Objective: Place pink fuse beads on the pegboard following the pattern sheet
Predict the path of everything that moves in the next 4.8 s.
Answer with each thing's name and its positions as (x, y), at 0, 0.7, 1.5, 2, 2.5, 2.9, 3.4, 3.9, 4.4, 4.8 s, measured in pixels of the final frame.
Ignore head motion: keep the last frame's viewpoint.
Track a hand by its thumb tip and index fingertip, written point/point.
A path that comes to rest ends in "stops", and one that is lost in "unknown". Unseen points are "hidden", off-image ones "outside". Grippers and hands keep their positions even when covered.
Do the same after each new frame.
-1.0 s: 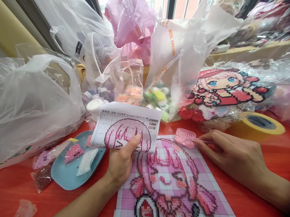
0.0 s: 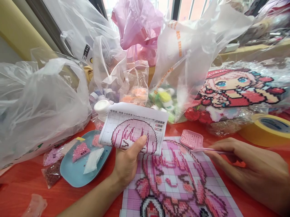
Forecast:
pink tweezers: (212, 151) (212, 152) (212, 152) (212, 152) (211, 152) (207, 151) (199, 151) (199, 151) (197, 150) (196, 151)
right hand: (206, 152)/(210, 151) (205, 154)/(209, 153) (204, 153)/(208, 153) (205, 155)/(208, 153) (206, 153)/(209, 152) (202, 151)/(205, 151) (197, 153)/(198, 152) (197, 153)/(198, 151) (198, 153)/(194, 150) (198, 154)/(195, 150)

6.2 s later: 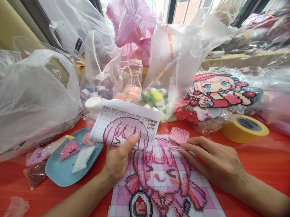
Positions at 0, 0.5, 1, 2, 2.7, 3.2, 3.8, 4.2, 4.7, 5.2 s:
pink tweezers: (184, 148) (192, 141) (193, 140) (192, 139) (192, 139) (192, 139) (192, 138) (192, 141) (183, 147) (183, 147)
right hand: (185, 150)/(182, 146) (191, 141)/(192, 139) (190, 140)/(193, 138) (189, 140)/(192, 138) (190, 139)/(192, 137) (189, 139)/(192, 138) (189, 138)/(192, 137) (189, 141)/(192, 140) (183, 147)/(185, 146) (182, 148)/(183, 147)

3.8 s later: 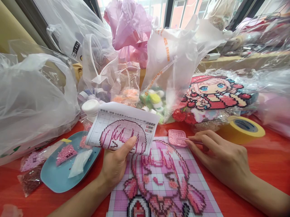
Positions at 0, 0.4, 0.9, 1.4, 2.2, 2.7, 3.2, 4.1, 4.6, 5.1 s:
pink tweezers: (191, 140) (191, 143) (182, 149) (181, 149) (190, 139) (191, 139) (190, 140) (181, 149) (181, 148) (182, 147)
right hand: (188, 141)/(191, 139) (187, 143)/(190, 142) (181, 150)/(183, 149) (180, 151)/(181, 149) (188, 140)/(191, 138) (188, 140)/(191, 138) (188, 141)/(190, 139) (179, 149)/(180, 149) (180, 149)/(179, 147) (190, 153)/(185, 150)

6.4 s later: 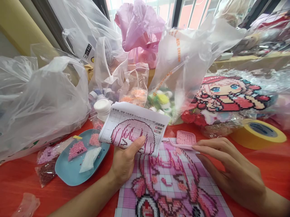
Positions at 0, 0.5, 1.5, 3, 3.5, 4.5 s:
pink tweezers: (188, 147) (210, 131) (202, 141) (201, 140) (200, 140) (188, 149)
right hand: (203, 156)/(193, 149) (217, 138)/(212, 130) (198, 142)/(201, 141) (197, 140)/(199, 139) (197, 141)/(198, 139) (190, 151)/(188, 150)

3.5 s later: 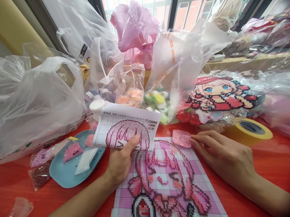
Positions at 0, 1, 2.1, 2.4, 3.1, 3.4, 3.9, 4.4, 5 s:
pink tweezers: (195, 139) (183, 148) (182, 147) (184, 147) (188, 144) (187, 150) (183, 149) (180, 153) (180, 152)
left hand: (140, 133)/(129, 121) (141, 134)/(129, 121) (140, 133)/(128, 120) (140, 134)/(128, 121) (141, 134)/(128, 121) (141, 135)/(127, 120) (143, 135)/(130, 121) (141, 135)/(131, 121) (142, 136)/(134, 124)
right hand: (192, 140)/(193, 138) (184, 150)/(183, 149) (183, 150)/(181, 148) (187, 150)/(182, 145) (204, 159)/(194, 146) (200, 156)/(191, 152) (199, 157)/(191, 154) (194, 157)/(187, 151) (193, 157)/(182, 149)

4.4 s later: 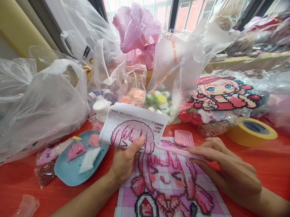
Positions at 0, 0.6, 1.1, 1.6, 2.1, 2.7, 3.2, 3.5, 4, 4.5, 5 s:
pink tweezers: (182, 153) (182, 151) (183, 151) (191, 145) (192, 147) (181, 146) (192, 132) (211, 126) (195, 117) (172, 110) (175, 99)
right hand: (197, 156)/(189, 151) (196, 156)/(185, 148) (196, 155)/(186, 148) (209, 149)/(202, 147) (208, 147)/(200, 147) (198, 151)/(190, 141) (207, 146)/(198, 131) (210, 147)/(196, 141) (181, 141)/(178, 121) (160, 127)/(157, 113) (169, 116)/(162, 108)

